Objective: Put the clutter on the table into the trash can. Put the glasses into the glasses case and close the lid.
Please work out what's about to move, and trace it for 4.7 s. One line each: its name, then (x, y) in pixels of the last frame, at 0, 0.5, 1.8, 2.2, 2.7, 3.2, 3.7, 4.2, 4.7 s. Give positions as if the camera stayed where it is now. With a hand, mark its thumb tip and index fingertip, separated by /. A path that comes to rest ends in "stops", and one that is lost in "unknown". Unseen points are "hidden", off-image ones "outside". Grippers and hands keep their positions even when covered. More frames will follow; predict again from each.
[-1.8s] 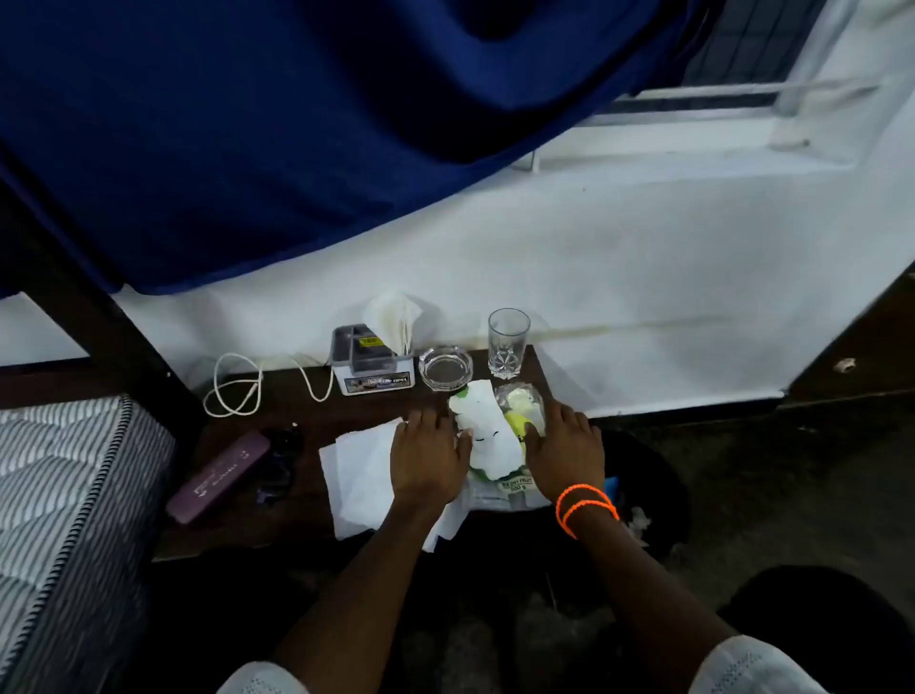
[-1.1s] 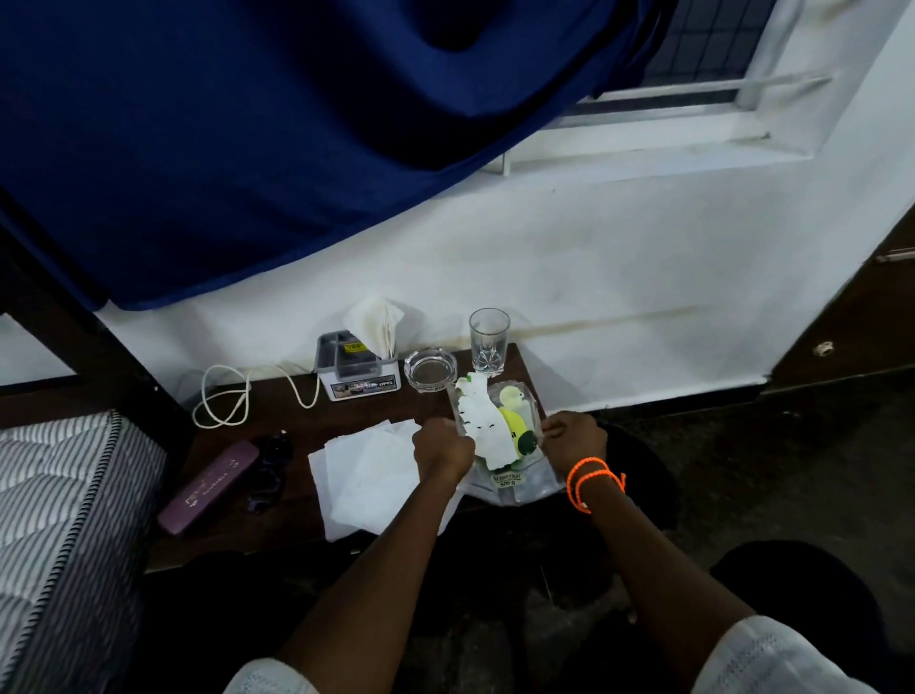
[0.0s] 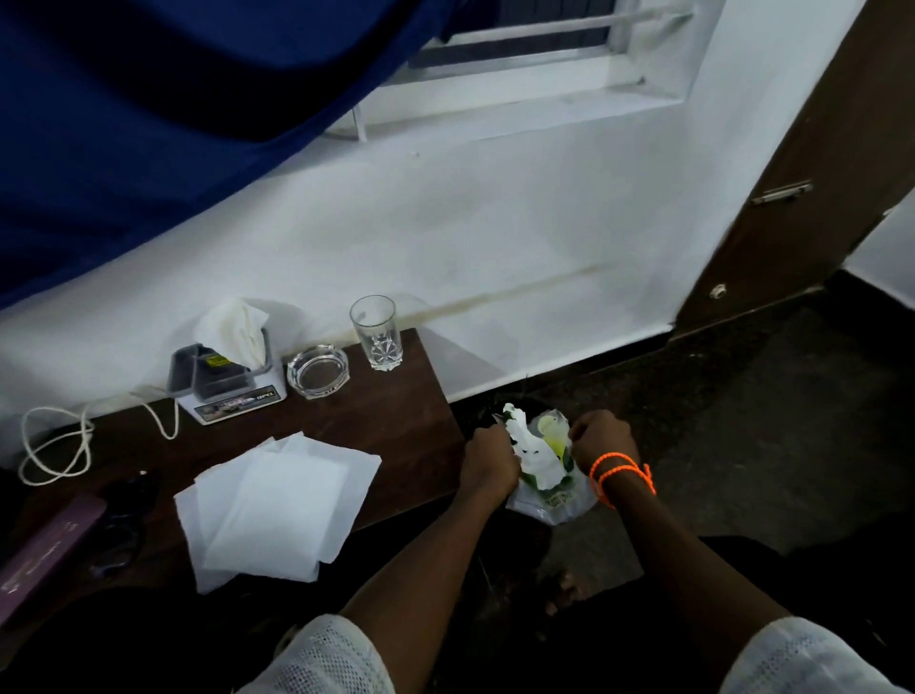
purple glasses case: (43, 555) (43, 555) (43, 555) (78, 536) (79, 538) outside outside outside outside
left hand: (514, 454)/(506, 452) (514, 432)/(505, 440) (60, 533)/(76, 528) outside (38, 576)/(7, 554) outside outside outside outside
right hand: (581, 450)/(565, 440) (560, 444)/(556, 433) (142, 516)/(126, 510) (51, 552)/(14, 546) (34, 560)/outside outside outside outside outside

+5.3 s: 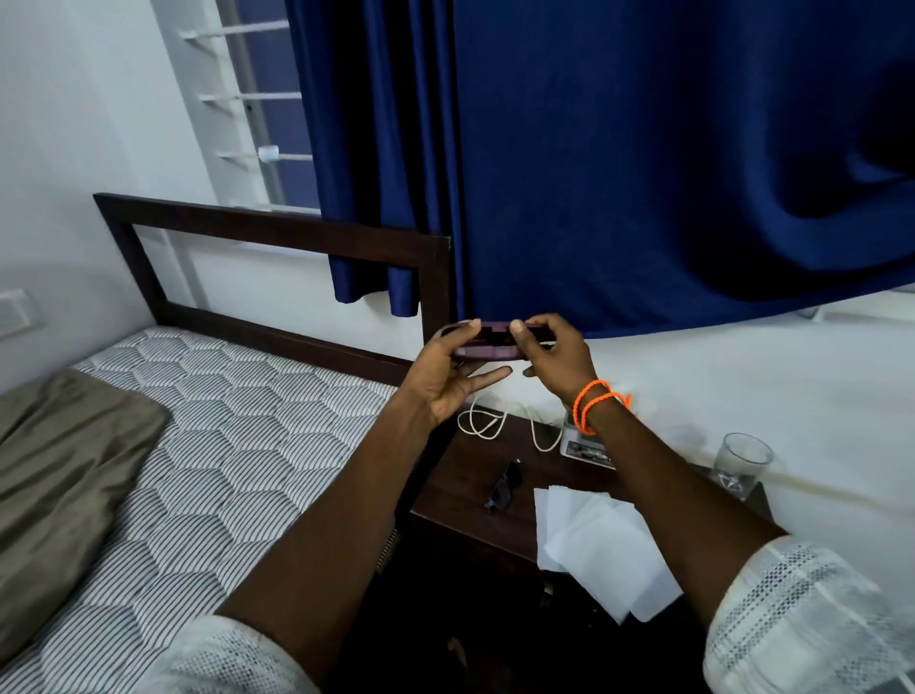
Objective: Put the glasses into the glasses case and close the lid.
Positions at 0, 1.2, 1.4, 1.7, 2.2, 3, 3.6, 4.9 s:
purple glasses case: (490, 341) (462, 400) (465, 402) (466, 401) (468, 374) (504, 351) stops
dark-framed glasses: (503, 485) (503, 485) (495, 488) (492, 483) (541, 387) (512, 339) (507, 358) (509, 361)
left hand: (486, 328)/(482, 328) (428, 379)/(444, 390) (432, 381)/(446, 390) (435, 379)/(447, 390) (435, 348)/(446, 361) (476, 314)/(502, 334) (478, 308)/(501, 332) (471, 313)/(484, 336)
right hand: (514, 324)/(523, 329) (517, 473)/(498, 466) (511, 480)/(495, 476) (509, 482)/(497, 474) (556, 391)/(545, 382) (529, 338)/(519, 323) (528, 364)/(526, 347) (541, 316)/(547, 330)

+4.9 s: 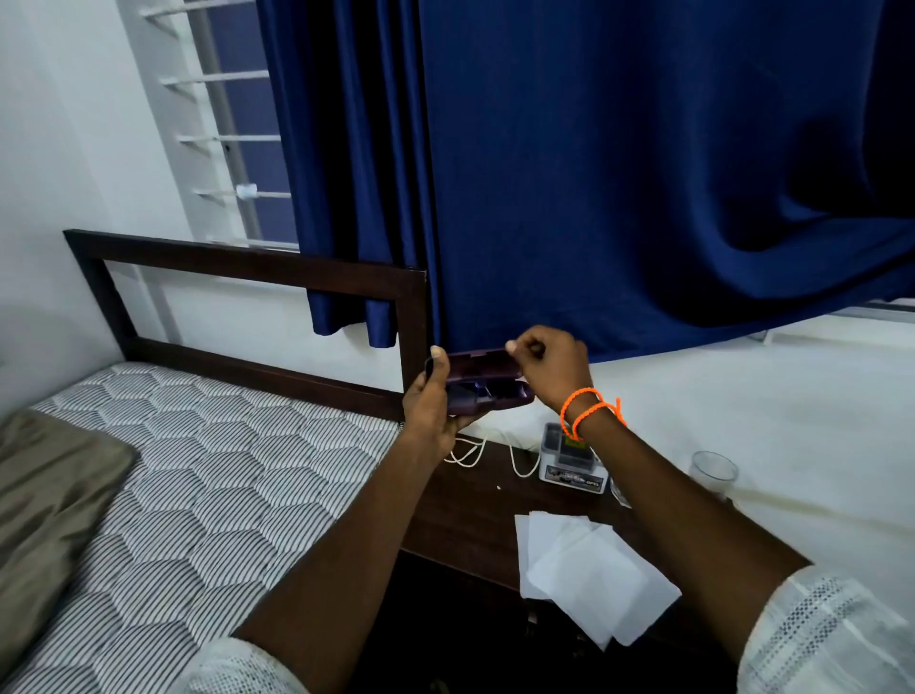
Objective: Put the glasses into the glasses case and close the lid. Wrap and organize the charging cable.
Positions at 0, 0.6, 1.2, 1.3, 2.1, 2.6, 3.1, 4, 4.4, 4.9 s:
purple glasses case: (483, 384) (491, 367) (499, 362) (499, 362) (487, 381) (465, 420) (436, 469) (438, 499) stops
dark-framed glasses: (483, 391) (491, 371) hidden hidden hidden hidden hidden hidden hidden hidden
left hand: (446, 345)/(460, 366) (428, 330)/(472, 351) (493, 358)/(480, 363) (493, 358)/(480, 360) (483, 378)/(469, 380) (458, 417)/(450, 423) (447, 500)/(426, 495) (445, 526)/(418, 512) (449, 518)/(419, 511) (453, 510)/(424, 502)
right hand: (512, 346)/(519, 359) (545, 324)/(517, 354) (517, 347)/(529, 346) (517, 348)/(529, 348) (510, 373)/(516, 370) (488, 406)/(500, 403) (453, 464)/(458, 465) (465, 479)/(469, 480) (484, 462)/(471, 445) (486, 447)/(477, 439)

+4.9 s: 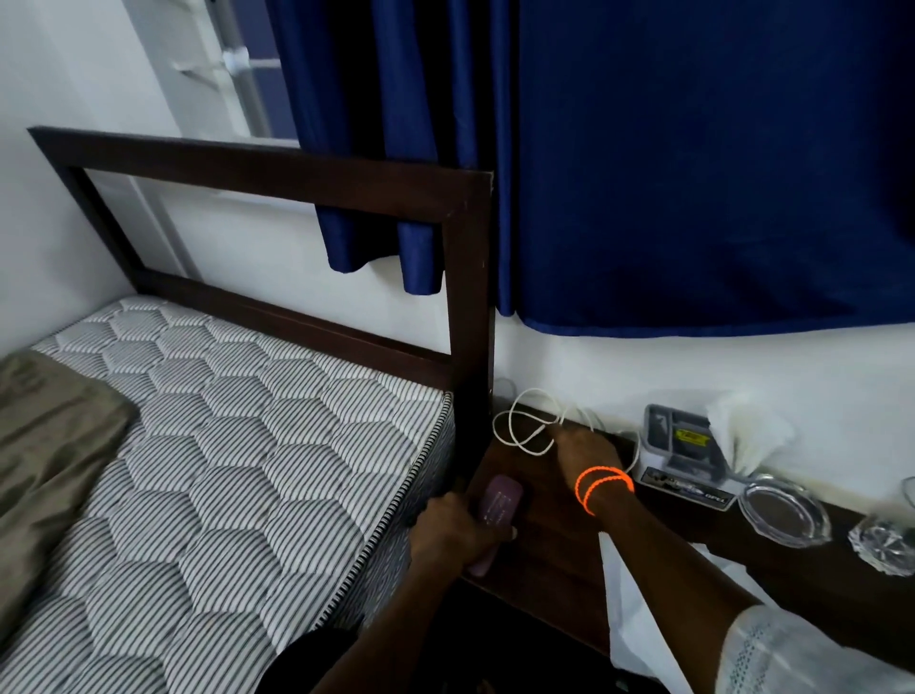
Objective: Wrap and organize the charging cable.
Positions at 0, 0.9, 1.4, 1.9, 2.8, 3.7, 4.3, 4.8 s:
purple glasses case: (493, 518) (494, 548) stops
white charging cable: (548, 421) (585, 294) (730, 131) (780, 116) (749, 112) (778, 48) outside (807, 119)
left hand: (518, 531)/(476, 504) (575, 334)/(545, 321) (695, 229)/(668, 224) (740, 91)/(750, 101) (709, 127)/(716, 133) (756, 22)/(757, 60) (718, 60)/(747, 86) outside/(778, 44)
right hand: (564, 437)/(550, 422) (647, 278)/(640, 286) (842, 104)/(810, 122) (861, 207)/(859, 209) (826, 149)/(826, 146) (856, 86)/(881, 75) (911, 18)/outside (837, 2)/outside

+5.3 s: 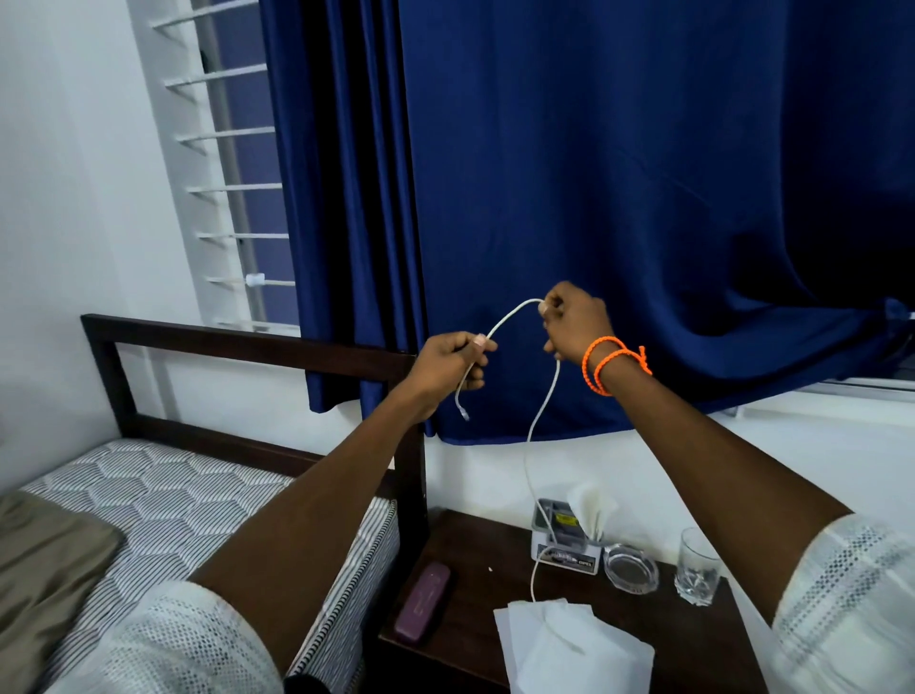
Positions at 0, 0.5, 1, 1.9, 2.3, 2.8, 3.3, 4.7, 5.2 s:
white charging cable: (546, 343) (512, 357) (509, 351) (500, 373) (468, 344) (469, 328) (473, 338) (483, 361) (490, 347)
left hand: (481, 337)/(494, 351) (489, 318)/(504, 334) (499, 321)/(526, 345) (476, 324)/(467, 278) (440, 352)/(444, 301) (449, 367)/(459, 333) (482, 366)/(511, 347) (484, 395)/(500, 366) (502, 357)/(537, 325)
right hand: (548, 307)/(548, 316) (508, 328)/(501, 306) (514, 312)/(511, 316) (475, 357)/(474, 358) (488, 347)/(480, 345) (486, 307)/(478, 302) (479, 286)/(475, 288) (494, 323)/(491, 313) (500, 334)/(481, 330)

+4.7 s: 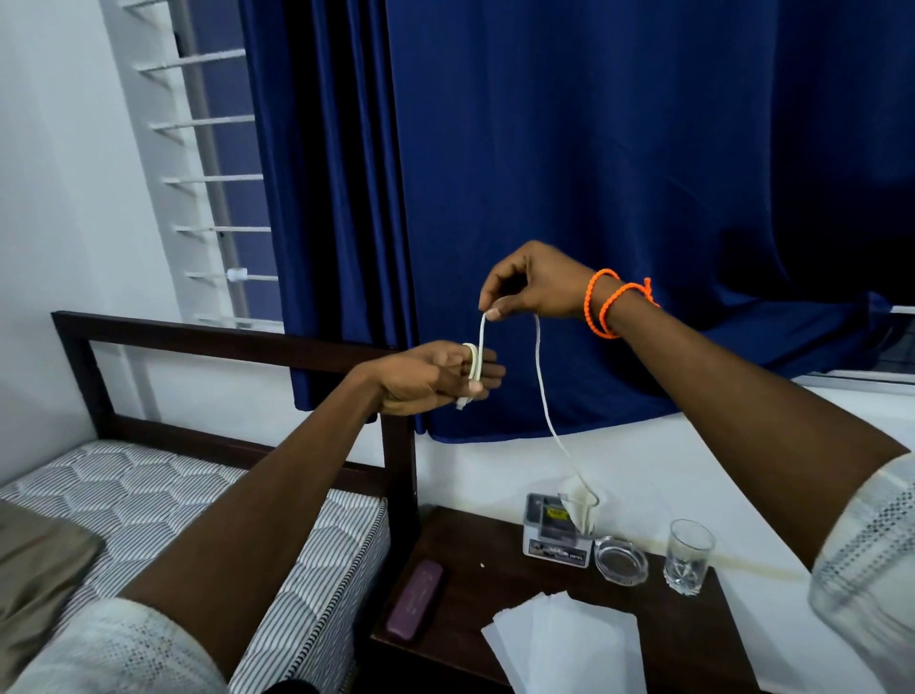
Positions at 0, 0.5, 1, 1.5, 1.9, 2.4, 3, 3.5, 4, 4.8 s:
white charging cable: (476, 358) (483, 344) (474, 306) (476, 335) (499, 356) (491, 361) (450, 325) (485, 346) (488, 365) (477, 339)
left hand: (477, 392)/(492, 363) (497, 354)/(532, 321) (483, 303)/(489, 278) (487, 334)/(490, 308) (504, 362)/(520, 355) (505, 360)/(542, 356) (451, 310)/(458, 300) (487, 342)/(507, 335) (507, 358)/(544, 356) (474, 330)/(499, 330)
right hand: (487, 319)/(484, 309) (493, 331)/(474, 327) (481, 353)/(478, 354) (538, 354)/(525, 355) (515, 334)/(511, 328) (496, 339)/(480, 339) (478, 373)/(483, 381) (509, 320)/(508, 322) (490, 320)/(482, 328) (486, 322)/(471, 322)

